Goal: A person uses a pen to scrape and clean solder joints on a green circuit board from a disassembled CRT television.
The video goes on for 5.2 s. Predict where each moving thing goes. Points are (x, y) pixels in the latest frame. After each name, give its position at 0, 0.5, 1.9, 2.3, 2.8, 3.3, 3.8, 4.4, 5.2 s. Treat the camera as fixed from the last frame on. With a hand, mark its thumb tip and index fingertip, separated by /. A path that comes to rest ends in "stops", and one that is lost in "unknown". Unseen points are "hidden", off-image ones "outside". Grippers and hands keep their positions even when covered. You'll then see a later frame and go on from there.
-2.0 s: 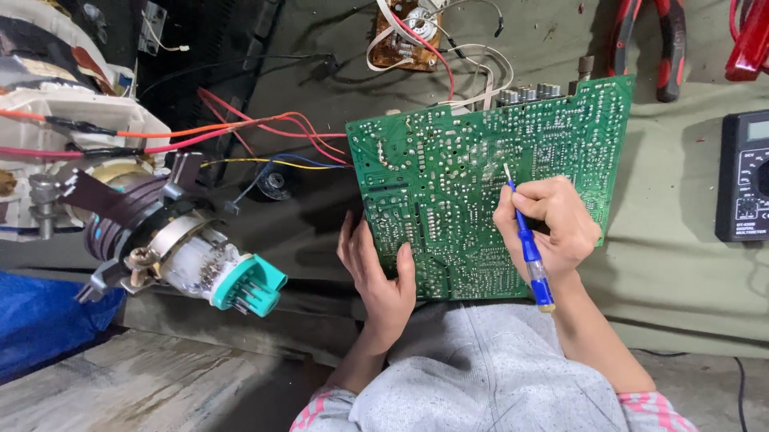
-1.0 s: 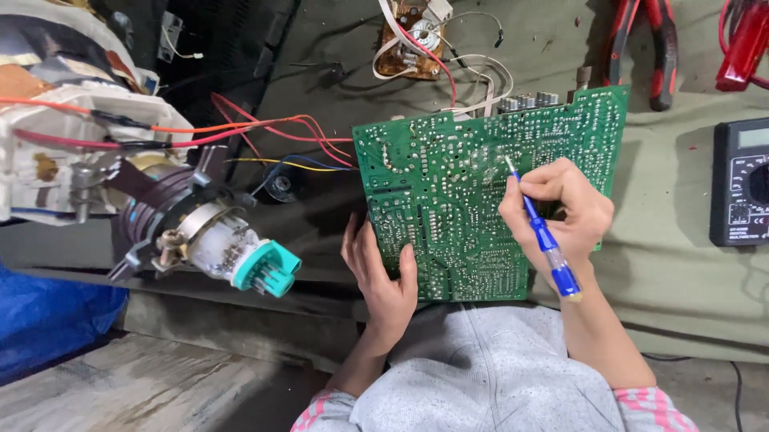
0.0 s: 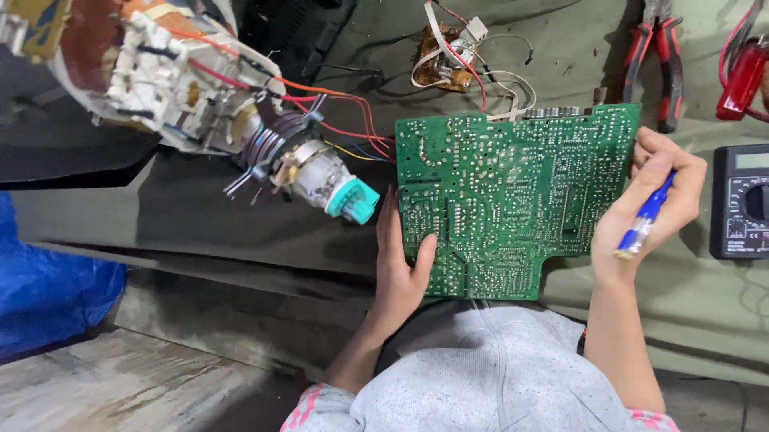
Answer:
green circuit board: (507, 200) (533, 231) (517, 224) stops
blue pen-style tester screwdriver: (649, 212) (756, 359) (544, 267) (606, 307) (542, 285) (513, 273) (509, 282) (556, 316) (506, 307)
left hand: (434, 241)/(399, 199) (396, 233)/(392, 195) (421, 235)/(411, 200) stops
right hand: (664, 155)/(651, 147) outside/(740, 231) (527, 216)/(530, 224) (582, 255)/(585, 247) (523, 233)/(528, 202) (496, 222)/(518, 234) (496, 234)/(519, 248) (548, 276)/(531, 249) (505, 258)/(498, 228)

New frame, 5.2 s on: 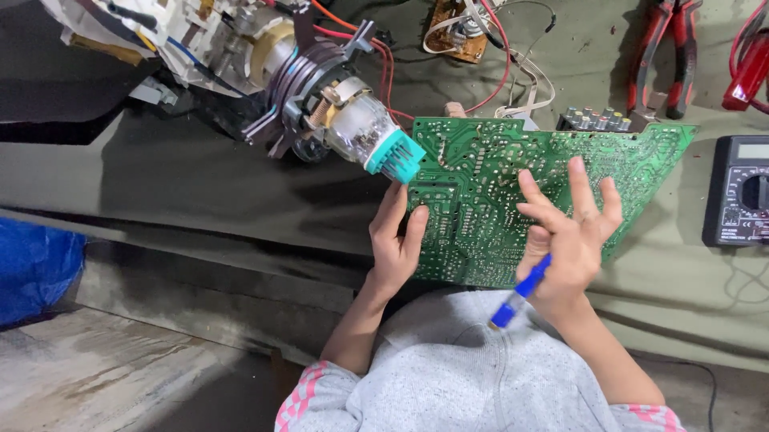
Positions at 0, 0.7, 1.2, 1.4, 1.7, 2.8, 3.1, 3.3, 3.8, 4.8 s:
blue pen-style tester screwdriver: (529, 284) (570, 232) (572, 224) (570, 222) (577, 224) (524, 224) (525, 227) (528, 226) (528, 224) (520, 225)
left hand: (427, 210)/(408, 174) (425, 208)/(414, 175) (424, 204)/(408, 166) (428, 200)/(411, 161) (430, 200)/(413, 162) (426, 198)/(409, 161) (426, 199)/(409, 162) (424, 199)/(406, 161) (428, 198)/(409, 159) (429, 194)/(413, 156)
right hand: (532, 232)/(520, 202) (545, 187)/(572, 201) (551, 171)/(557, 215) (555, 168)/(557, 214) (561, 169)/(560, 211) (514, 171)/(519, 199) (519, 176)/(521, 206) (522, 171)/(523, 204) (520, 171)/(523, 198) (516, 175)/(517, 202)

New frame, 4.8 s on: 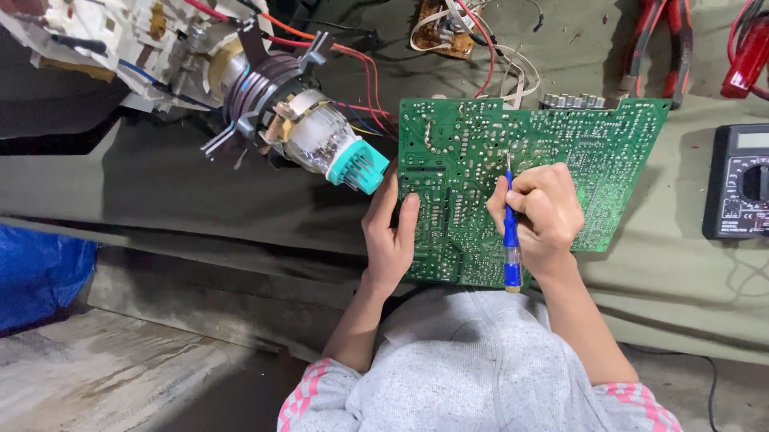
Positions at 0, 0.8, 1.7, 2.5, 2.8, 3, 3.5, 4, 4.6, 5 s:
blue pen-style tester screwdriver: (511, 226) (514, 224) (535, 217) (537, 217) (539, 217) (549, 219) (581, 209) (570, 208) (577, 208) (629, 201)
left hand: (419, 195)/(401, 157) (418, 194)/(399, 155) (420, 190)/(405, 152) (420, 195)/(400, 162) (419, 198)/(398, 165) (417, 198)/(398, 170) stops
right hand: (506, 174)/(508, 202) (507, 171)/(510, 199) (516, 166)/(525, 189) (520, 164)/(526, 191) (517, 165)/(529, 190) (519, 166)/(534, 192) (555, 164)/(572, 200) (543, 167)/(560, 198) (553, 162)/(567, 198) (618, 145)/(614, 177)

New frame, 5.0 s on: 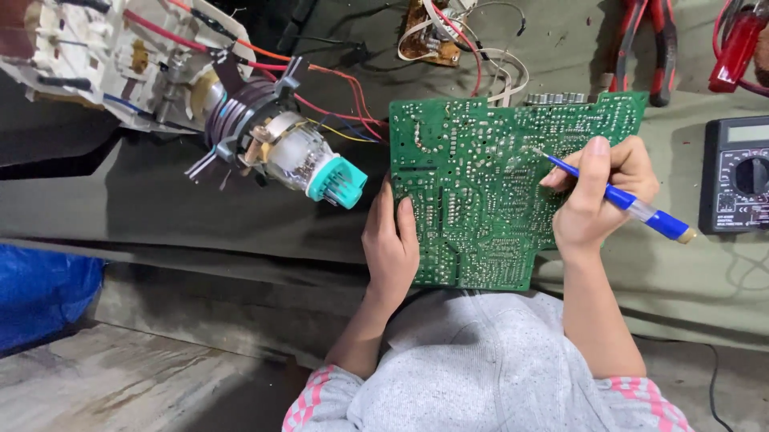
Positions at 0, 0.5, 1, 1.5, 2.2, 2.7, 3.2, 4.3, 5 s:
green circuit board: (505, 190) (512, 186) (512, 205) (511, 203) (504, 194) (507, 189) stops
blue pen-style tester screwdriver: (616, 196) (563, 218) (530, 272) (534, 277) (556, 211) (548, 210) (537, 213) stops
left hand: (409, 204)/(392, 177) (407, 203)/(391, 171) (390, 225)/(361, 195) (456, 250)/(406, 200) (446, 238)/(401, 195) stops
right hand: (602, 142)/(601, 173) (524, 175)/(543, 193) (498, 241)/(519, 244) (501, 245)/(516, 248) (526, 162)/(538, 204) (513, 166)/(531, 204) (507, 170)/(520, 203) (502, 178)/(513, 200) (498, 180)/(514, 202)

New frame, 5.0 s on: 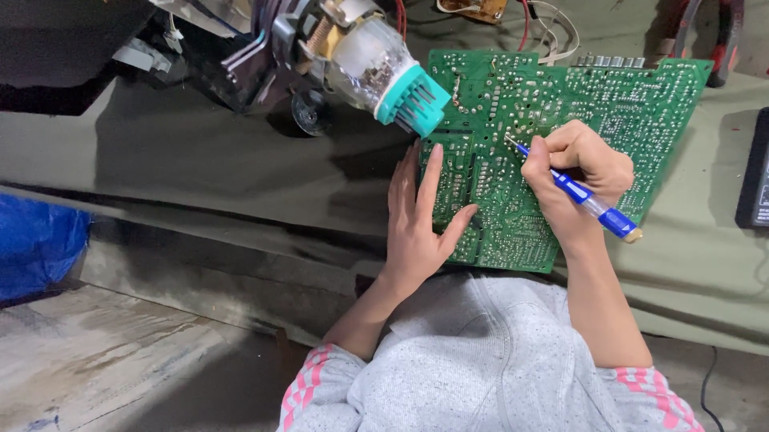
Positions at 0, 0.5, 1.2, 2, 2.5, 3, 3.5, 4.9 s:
blue pen-style tester screwdriver: (574, 188) (579, 188) (569, 195) (540, 199) (548, 203) (547, 201) (527, 212) (533, 207)
right hand: (537, 149)/(555, 173) (543, 144)/(565, 171) (530, 141)/(543, 175) (508, 149)/(526, 171) (510, 153)/(529, 176) (510, 154)/(527, 173) (504, 156)/(517, 181) (507, 156)/(522, 178)

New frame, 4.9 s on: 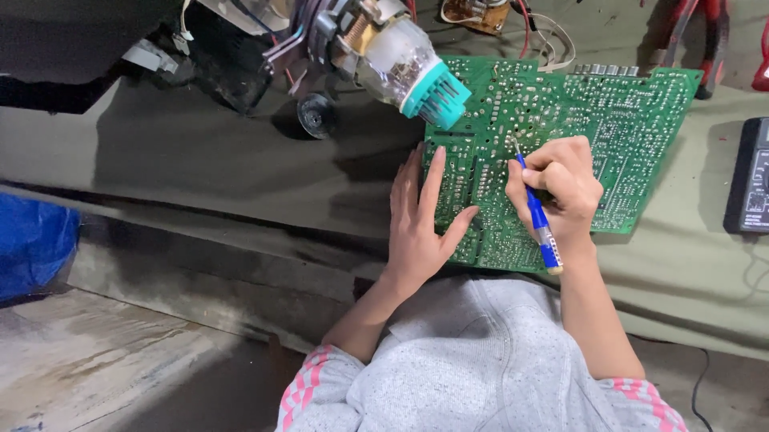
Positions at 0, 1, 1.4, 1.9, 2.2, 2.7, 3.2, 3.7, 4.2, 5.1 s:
blue pen-style tester screwdriver: (536, 208) (551, 203) (561, 201) (556, 203) (533, 207) (528, 206) (534, 212) (545, 206) (564, 194) (602, 165)
right hand: (511, 158)/(525, 179) (516, 155)/(533, 175) (525, 152)/(539, 172) (521, 150)/(536, 176) (511, 151)/(526, 176) (503, 154)/(523, 174) (508, 160)/(525, 182) (516, 155)/(533, 177) (520, 161)/(548, 175) (541, 155)/(570, 158)

